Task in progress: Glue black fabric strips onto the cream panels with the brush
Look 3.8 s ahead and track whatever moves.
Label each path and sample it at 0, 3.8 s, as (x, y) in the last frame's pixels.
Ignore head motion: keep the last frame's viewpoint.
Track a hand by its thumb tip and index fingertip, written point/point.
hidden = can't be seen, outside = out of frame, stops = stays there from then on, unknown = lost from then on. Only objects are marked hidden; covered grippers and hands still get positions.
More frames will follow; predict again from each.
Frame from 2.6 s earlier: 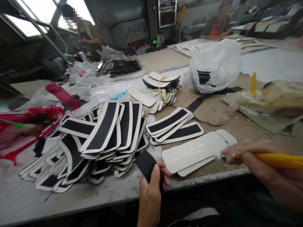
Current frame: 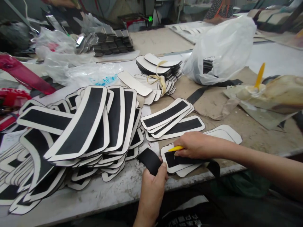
yellow-handled glue brush: (179, 149) (275, 159)
bunch of black fabric strips: (150, 161) (150, 172)
cream panel: (195, 152) (220, 173)
black fabric strip: (190, 158) (224, 175)
left hand: (167, 161)/(166, 163) (168, 173)/(162, 180)
right hand: (178, 154)/(181, 154) (256, 139)/(258, 154)

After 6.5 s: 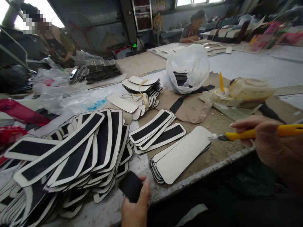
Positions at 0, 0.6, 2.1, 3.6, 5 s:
yellow-handled glue brush: (256, 133) (187, 154) (203, 176) (203, 176) (165, 160)
bunch of black fabric strips: (131, 187) (147, 179) hidden (177, 194) (142, 176)
black fabric strip: hidden hidden hidden (189, 172) (162, 167)
left hand: (151, 177)/(147, 178) (162, 175)/(159, 177) unknown
right hand: (254, 124)/(234, 127) (180, 148)/(179, 151) (194, 168)/(187, 167) (188, 160)/(192, 166) (165, 167)/(168, 165)

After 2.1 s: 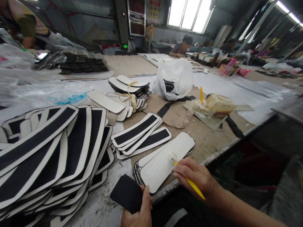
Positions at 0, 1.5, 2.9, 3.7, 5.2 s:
yellow-handled glue brush: (188, 179) (190, 179) (150, 166) (192, 139) (196, 135)
bunch of black fabric strips: hidden (162, 202) (125, 186) (126, 182) hidden
black fabric strip: hidden (176, 176) (147, 174) (169, 161) (166, 162)
right hand: (180, 172)/(174, 171) (176, 164)/(179, 170) (151, 173)/(153, 171) (185, 142)/(188, 144) (185, 138)/(191, 136)

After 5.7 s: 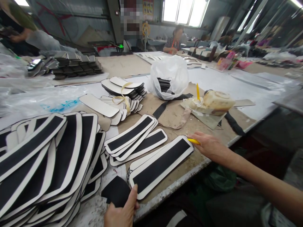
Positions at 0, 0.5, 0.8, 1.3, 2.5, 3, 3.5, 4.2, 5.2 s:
yellow-handled glue brush: (196, 143) (206, 146) (209, 160) (212, 168) (205, 155) (200, 158) (206, 177) (217, 190) (210, 179)
bunch of black fabric strips: (116, 192) (99, 211) (101, 217) (102, 220) hidden outside (134, 201) (163, 183) hidden
cream panel: (162, 166) (156, 176) (161, 186) (166, 189) (142, 181) outside outside stops
black fabric strip: (162, 166) (157, 171) (161, 180) (166, 181) (143, 179) outside outside stops
left hand: (137, 194)/(137, 193) (126, 198)/(122, 212) (125, 207)/(121, 214) (124, 210)/(123, 202) unknown
right hand: (192, 141)/(188, 141) (191, 139)/(193, 146) (188, 150)/(197, 156) (191, 158)/(199, 164) (185, 150)/(193, 158) (182, 148)/(186, 159) (191, 144)/(177, 155) (197, 155)/(180, 167) (195, 172)/(186, 188)

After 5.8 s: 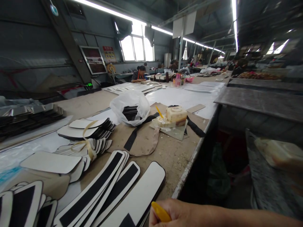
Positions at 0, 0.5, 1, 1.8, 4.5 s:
yellow-handled glue brush: (162, 213) (181, 209) outside outside (217, 184)
right hand: outside (159, 207)/(168, 215) outside outside (202, 182)/(192, 172)

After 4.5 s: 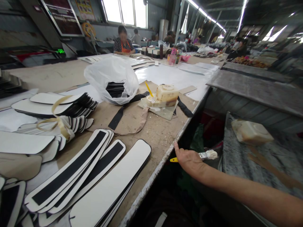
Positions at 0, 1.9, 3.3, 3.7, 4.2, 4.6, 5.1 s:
yellow-handled glue brush: (196, 156) hidden (142, 158) (141, 174) (119, 217) (112, 204) (111, 212)

